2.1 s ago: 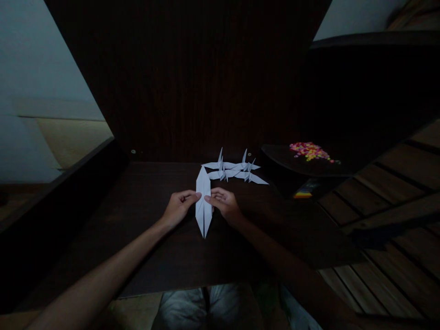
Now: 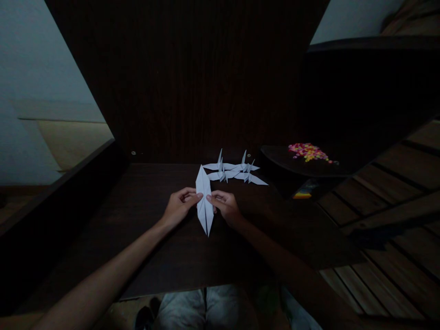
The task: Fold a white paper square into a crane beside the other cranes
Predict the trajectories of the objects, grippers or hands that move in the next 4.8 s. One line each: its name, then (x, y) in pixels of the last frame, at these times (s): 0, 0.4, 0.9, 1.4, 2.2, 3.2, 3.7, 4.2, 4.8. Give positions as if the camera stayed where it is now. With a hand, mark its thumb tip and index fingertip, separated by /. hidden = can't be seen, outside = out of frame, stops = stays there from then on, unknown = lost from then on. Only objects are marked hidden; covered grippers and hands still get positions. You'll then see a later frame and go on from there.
white partly folded origami paper: (204, 201) (202, 198) (197, 197) (196, 197) (192, 200) stops
left hand: (203, 196)/(200, 194) (203, 196)/(200, 196) (202, 195)/(201, 192) (195, 191)/(196, 194) (200, 201)/(198, 200) (197, 199)/(198, 199) (200, 197)/(196, 200) (195, 190)/(196, 195) (194, 190)/(193, 197)
right hand: (206, 198)/(207, 200) (206, 197)/(206, 193) (204, 202)/(201, 192) (204, 201)/(200, 191) (201, 204)/(200, 196) (200, 204)/(200, 201) (202, 204)/(199, 202) (202, 202)/(199, 203) (199, 206)/(198, 205)

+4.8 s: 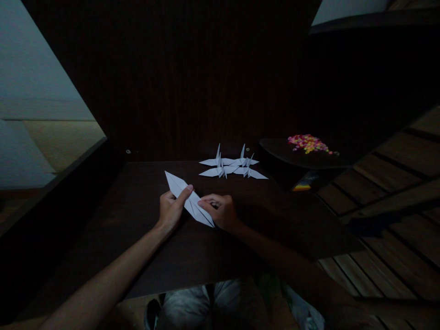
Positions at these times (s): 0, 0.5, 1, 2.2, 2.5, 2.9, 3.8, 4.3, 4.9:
white partly folded origami paper: (190, 199) (186, 196) (190, 200) (186, 196) (187, 197) (187, 196) (191, 208) (190, 208) (195, 199)
left hand: (192, 187)/(191, 195) (189, 186)/(187, 191) (195, 191)/(193, 197) (194, 192)/(190, 196) (193, 190)/(189, 195) (193, 190)/(189, 195) (193, 190)/(192, 194) (192, 190)/(190, 195) (183, 181)/(189, 187)
right hand: (199, 204)/(197, 203) (201, 202)/(198, 206) (199, 203)/(199, 205) (199, 205)/(198, 208) (199, 207)/(198, 210) (202, 203)/(202, 210) (198, 207)/(198, 212) (197, 207)/(198, 212) (202, 200)/(201, 205)

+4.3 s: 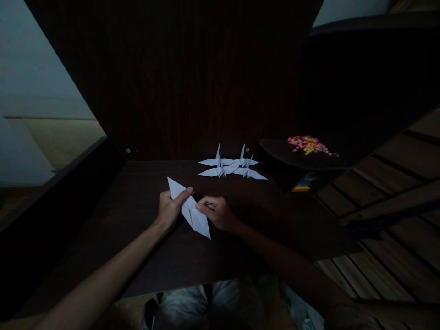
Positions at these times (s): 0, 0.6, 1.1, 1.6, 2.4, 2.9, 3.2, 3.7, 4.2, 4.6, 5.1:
white partly folded origami paper: (190, 208) (194, 199) (200, 196) (202, 199) (204, 201) (205, 200) (205, 199) (201, 190) (201, 185) (201, 182) (200, 180)
left hand: (192, 190)/(189, 194) (183, 181)/(188, 186) (198, 193)/(195, 194) (199, 195)/(198, 198) (200, 195)/(200, 198) (204, 201)/(201, 200) (204, 202)/(201, 198) (199, 197)/(197, 191) (199, 202)/(198, 186) stops
right hand: (197, 207)/(197, 212) (202, 200)/(201, 204) (209, 189)/(207, 198) (205, 194)/(208, 202) (209, 188)/(211, 200) (209, 188)/(210, 198) (210, 187)/(211, 197) (207, 194)/(210, 183) (210, 195)/(207, 185) (209, 197)/(207, 184) (207, 198)/(206, 183)

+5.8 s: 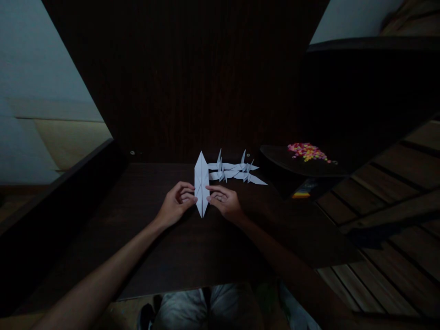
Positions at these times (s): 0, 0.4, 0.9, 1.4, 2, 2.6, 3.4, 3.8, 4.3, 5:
left hand: (199, 200)/(193, 190) (199, 200)/(195, 192) (200, 201)/(195, 191) (200, 200)/(198, 191) (200, 203)/(197, 190) (202, 203)/(192, 188) (201, 205)/(193, 191) (202, 207)/(194, 192) (204, 202)/(200, 207) (202, 204)/(198, 210)
right hand: (207, 199)/(205, 189) (208, 196)/(207, 188) (208, 197)/(206, 189) (209, 196)/(208, 185) (209, 196)/(211, 185) (202, 202)/(201, 200) (200, 205)/(201, 206) stops

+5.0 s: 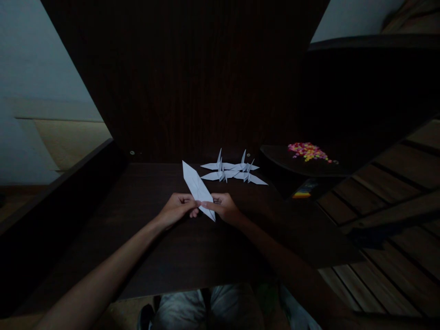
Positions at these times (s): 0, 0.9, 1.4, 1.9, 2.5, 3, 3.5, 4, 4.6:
white partly folded origami paper: (199, 191) (195, 196) (193, 199) (193, 200) (192, 201) (199, 190) (207, 181) stops
left hand: (203, 204)/(199, 210) (198, 210)/(195, 218) (198, 213)/(196, 215) (197, 214)/(194, 215) (196, 217)/(192, 221) (200, 205)/(197, 210) (203, 203)/(201, 203) (202, 200)/(201, 203) (199, 200)/(197, 202)
right hand: (202, 204)/(202, 205) (202, 211)/(201, 212) (199, 214)/(199, 215) (200, 215)/(197, 215) (199, 217)/(195, 218) (202, 205)/(202, 206) (205, 196)/(204, 195) (204, 198)/(203, 198) (209, 192)/(210, 197)

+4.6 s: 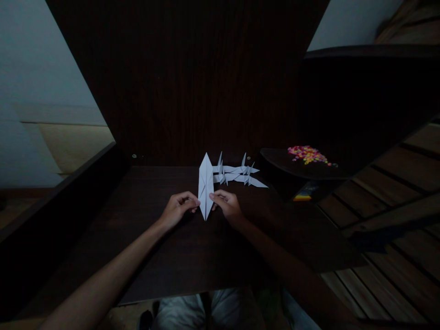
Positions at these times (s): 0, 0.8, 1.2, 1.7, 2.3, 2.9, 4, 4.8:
white partly folded origami paper: (206, 186) (205, 190) (197, 197) (196, 199) (201, 205) (198, 207) (197, 213) (204, 201)
right hand: (209, 195)/(211, 200) (208, 197)/(210, 204) (203, 205)/(206, 210) (202, 209)/(204, 212) (204, 203)/(208, 209) (202, 206)/(206, 211) (201, 210)/(205, 216) (207, 199)/(209, 203)

